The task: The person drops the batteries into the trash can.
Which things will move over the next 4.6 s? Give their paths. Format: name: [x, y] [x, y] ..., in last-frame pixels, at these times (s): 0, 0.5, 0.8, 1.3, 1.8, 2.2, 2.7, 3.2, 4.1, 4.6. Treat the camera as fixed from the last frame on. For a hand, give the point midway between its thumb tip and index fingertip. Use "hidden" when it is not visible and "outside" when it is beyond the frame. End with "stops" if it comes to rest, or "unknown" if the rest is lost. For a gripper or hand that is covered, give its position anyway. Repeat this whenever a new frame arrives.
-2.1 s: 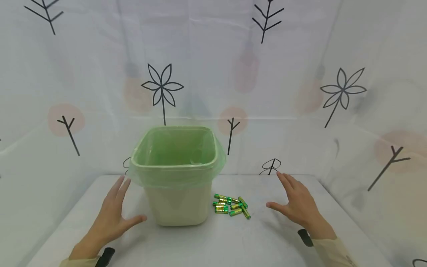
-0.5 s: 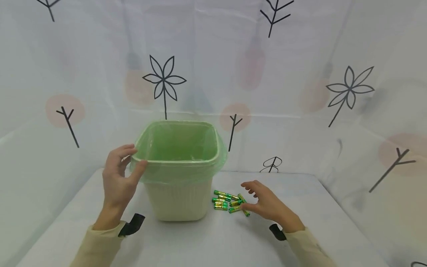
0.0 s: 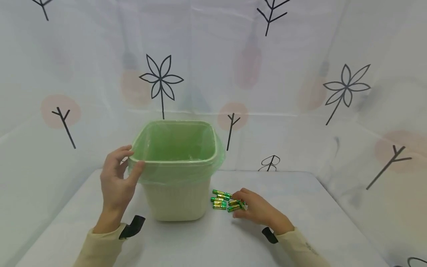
green and gold battery: [243, 207] [243, 207] [244, 208] [246, 209] [245, 212] [244, 202] [241, 163] [208, 141] [178, 147] hidden
right hand: [239, 208] [244, 210] [246, 211] [251, 211] [251, 213] [251, 204] [248, 166] [214, 142] [184, 148] [186, 144]

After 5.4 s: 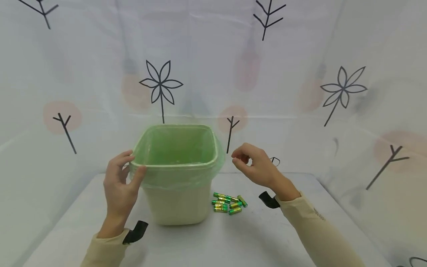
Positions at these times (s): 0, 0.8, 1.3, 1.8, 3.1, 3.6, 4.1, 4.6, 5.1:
green and gold battery: [235, 211] [235, 211] [235, 211] [234, 211] [231, 213] [235, 180] [227, 145] [197, 141] [183, 147]
right hand: [239, 161] [240, 199] [237, 212] [237, 216] [236, 218] [240, 184] [233, 150] [201, 144] [187, 150]

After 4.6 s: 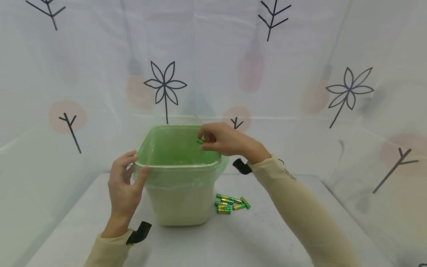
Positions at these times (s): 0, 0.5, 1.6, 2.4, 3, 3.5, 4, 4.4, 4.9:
green and gold battery: [201, 142] [187, 148] hidden hidden hidden hidden hidden hidden hidden
right hand: [205, 145] [191, 150] [199, 145] [239, 161] [238, 188] [239, 205] [242, 209] [242, 211] [240, 217]

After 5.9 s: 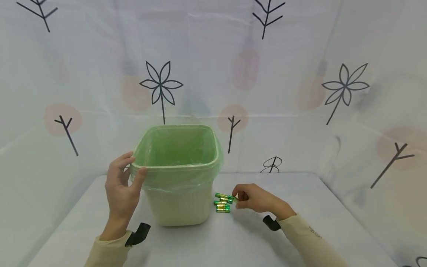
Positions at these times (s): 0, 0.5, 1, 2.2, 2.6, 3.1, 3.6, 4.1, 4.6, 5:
green and gold battery: [236, 200] [236, 175] [220, 142] [182, 145] [182, 146] hidden hidden hidden hidden hidden
right hand: [241, 203] [240, 179] [226, 147] [184, 149] [184, 151] [184, 150] [201, 141] [230, 149] [232, 178] [229, 195]

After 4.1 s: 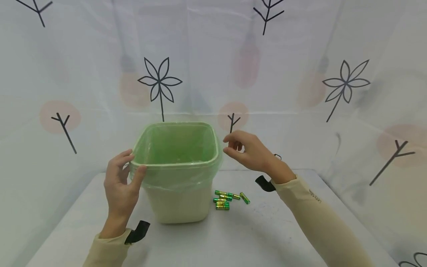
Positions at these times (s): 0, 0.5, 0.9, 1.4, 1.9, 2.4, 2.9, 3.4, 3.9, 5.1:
green and gold battery: [222, 208] [222, 208] [222, 208] [222, 208] [222, 208] [223, 212] [220, 212] [220, 215] [221, 214] [232, 144]
right hand: [230, 147] [233, 176] [230, 193] [226, 203] [227, 209] [228, 213] [224, 215] [225, 218] [225, 216] [235, 148]

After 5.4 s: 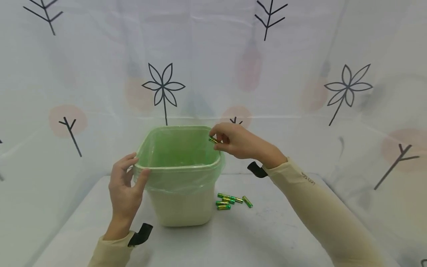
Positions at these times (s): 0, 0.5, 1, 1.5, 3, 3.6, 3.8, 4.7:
green and gold battery: [213, 140] [194, 144] [186, 147] [185, 149] hidden hidden hidden hidden
right hand: [218, 144] [197, 147] [189, 150] [188, 152] [238, 153] [244, 185] [246, 192] [250, 203]

